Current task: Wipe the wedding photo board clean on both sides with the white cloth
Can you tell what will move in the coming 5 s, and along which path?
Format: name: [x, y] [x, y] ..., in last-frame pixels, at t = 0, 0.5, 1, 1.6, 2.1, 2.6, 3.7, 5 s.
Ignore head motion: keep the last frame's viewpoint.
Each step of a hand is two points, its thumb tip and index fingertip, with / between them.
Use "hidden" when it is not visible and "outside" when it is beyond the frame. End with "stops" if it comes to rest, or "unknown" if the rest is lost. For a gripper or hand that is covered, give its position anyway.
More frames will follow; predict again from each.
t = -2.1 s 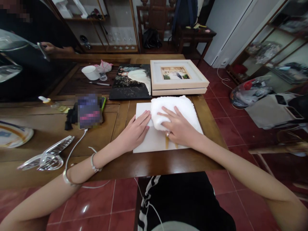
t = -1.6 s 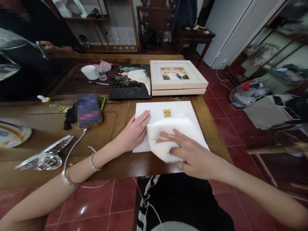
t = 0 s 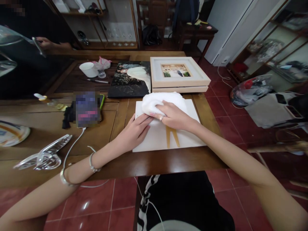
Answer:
white fluffy cloth: [164, 107] [157, 105] [193, 107] [201, 134] [190, 104] [204, 138] [179, 127] [179, 124]
right hand: [151, 113]/[152, 116] [145, 109]/[148, 111] [185, 114]/[188, 119] [199, 152]/[200, 160] [182, 112]/[181, 114] [199, 157]/[199, 164] [168, 149]/[166, 148] [169, 144]/[164, 143]

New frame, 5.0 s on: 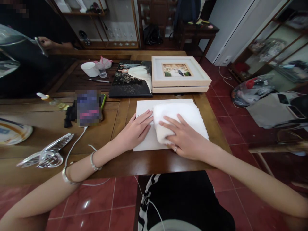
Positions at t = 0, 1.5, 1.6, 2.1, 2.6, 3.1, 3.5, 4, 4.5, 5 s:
white fluffy cloth: [180, 124] [168, 143] [173, 142] [170, 110] [163, 104] [189, 106] [197, 125] [201, 138] [190, 108] [194, 123]
left hand: [149, 126]/[156, 118] [148, 123]/[154, 108] [148, 122]/[156, 112] [152, 129]/[159, 121] stops
right hand: [169, 144]/[165, 143] [160, 173]/[159, 169] [165, 172]/[164, 169] [152, 115]/[158, 121] [148, 106]/[154, 114] [177, 108]/[186, 115] [185, 139]/[186, 144] [195, 161]/[200, 167] [183, 115]/[190, 121] [188, 138]/[197, 144]

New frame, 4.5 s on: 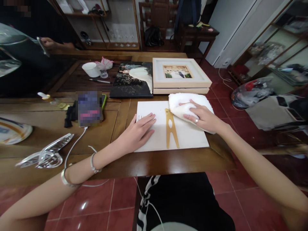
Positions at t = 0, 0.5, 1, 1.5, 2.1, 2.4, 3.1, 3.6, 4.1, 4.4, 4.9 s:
white fluffy cloth: [191, 110] [195, 124] [197, 127] [190, 105] [201, 138] [197, 130] [181, 109] [184, 142] [179, 116] [176, 106] [177, 113]
right hand: [183, 117]/[191, 122] [189, 139]/[197, 145] [191, 142]/[199, 148] [182, 106]/[192, 112] [197, 160]/[209, 166] [190, 140]/[194, 146] [169, 115]/[178, 122] [177, 165]/[177, 168] [167, 128]/[167, 129] [165, 110]/[171, 116] [164, 123]/[163, 124]

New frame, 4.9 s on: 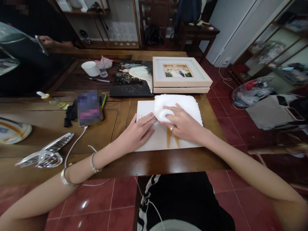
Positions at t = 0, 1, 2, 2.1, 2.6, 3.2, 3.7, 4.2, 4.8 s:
white fluffy cloth: [178, 112] [177, 144] [172, 111] [172, 117] [174, 141] [176, 112] [154, 105] [191, 106] [200, 135]
left hand: [152, 130]/[159, 121] [146, 131]/[157, 119] [149, 122]/[152, 107] [148, 120]/[151, 105] [151, 125]/[156, 117] [151, 128]/[156, 119] stops
right hand: [164, 122]/[164, 124] [173, 169]/[170, 169] [162, 123]/[159, 123] [162, 136]/[158, 135] [173, 166]/[168, 164] [165, 114]/[176, 121] [140, 107]/[151, 112] [185, 104]/[193, 112] [198, 153]/[206, 161]

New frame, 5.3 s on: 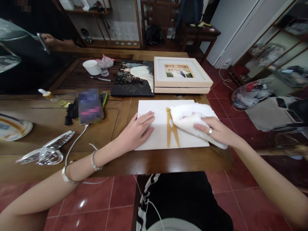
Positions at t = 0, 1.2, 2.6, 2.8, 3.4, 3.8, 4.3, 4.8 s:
white fluffy cloth: [196, 122] [199, 143] [185, 147] [184, 136] [179, 111] [177, 144] [178, 136] [175, 109]
right hand: [193, 125]/[202, 132] [196, 168]/[207, 174] [183, 171]/[184, 176] [179, 157]/[181, 161] [167, 123]/[168, 125] [170, 172]/[171, 172] [170, 155]/[169, 155] [159, 111]/[162, 115]

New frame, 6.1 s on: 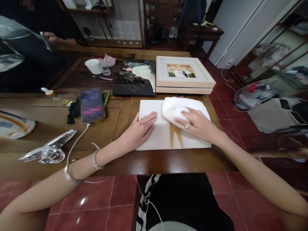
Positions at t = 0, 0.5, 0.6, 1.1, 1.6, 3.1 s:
white fluffy cloth: [185, 114] [161, 104] [167, 104] [202, 113] [205, 134] [215, 129]
left hand: [153, 127]/[159, 119] [152, 126]/[160, 120] [152, 126]/[159, 120] [152, 127]/[160, 120] [152, 127]/[159, 120] [141, 105]/[138, 95]
right hand: [176, 119]/[186, 126] [148, 105]/[157, 112] [154, 105]/[165, 112] [197, 115]/[207, 123] [202, 138]/[211, 146] [205, 143]/[213, 151]

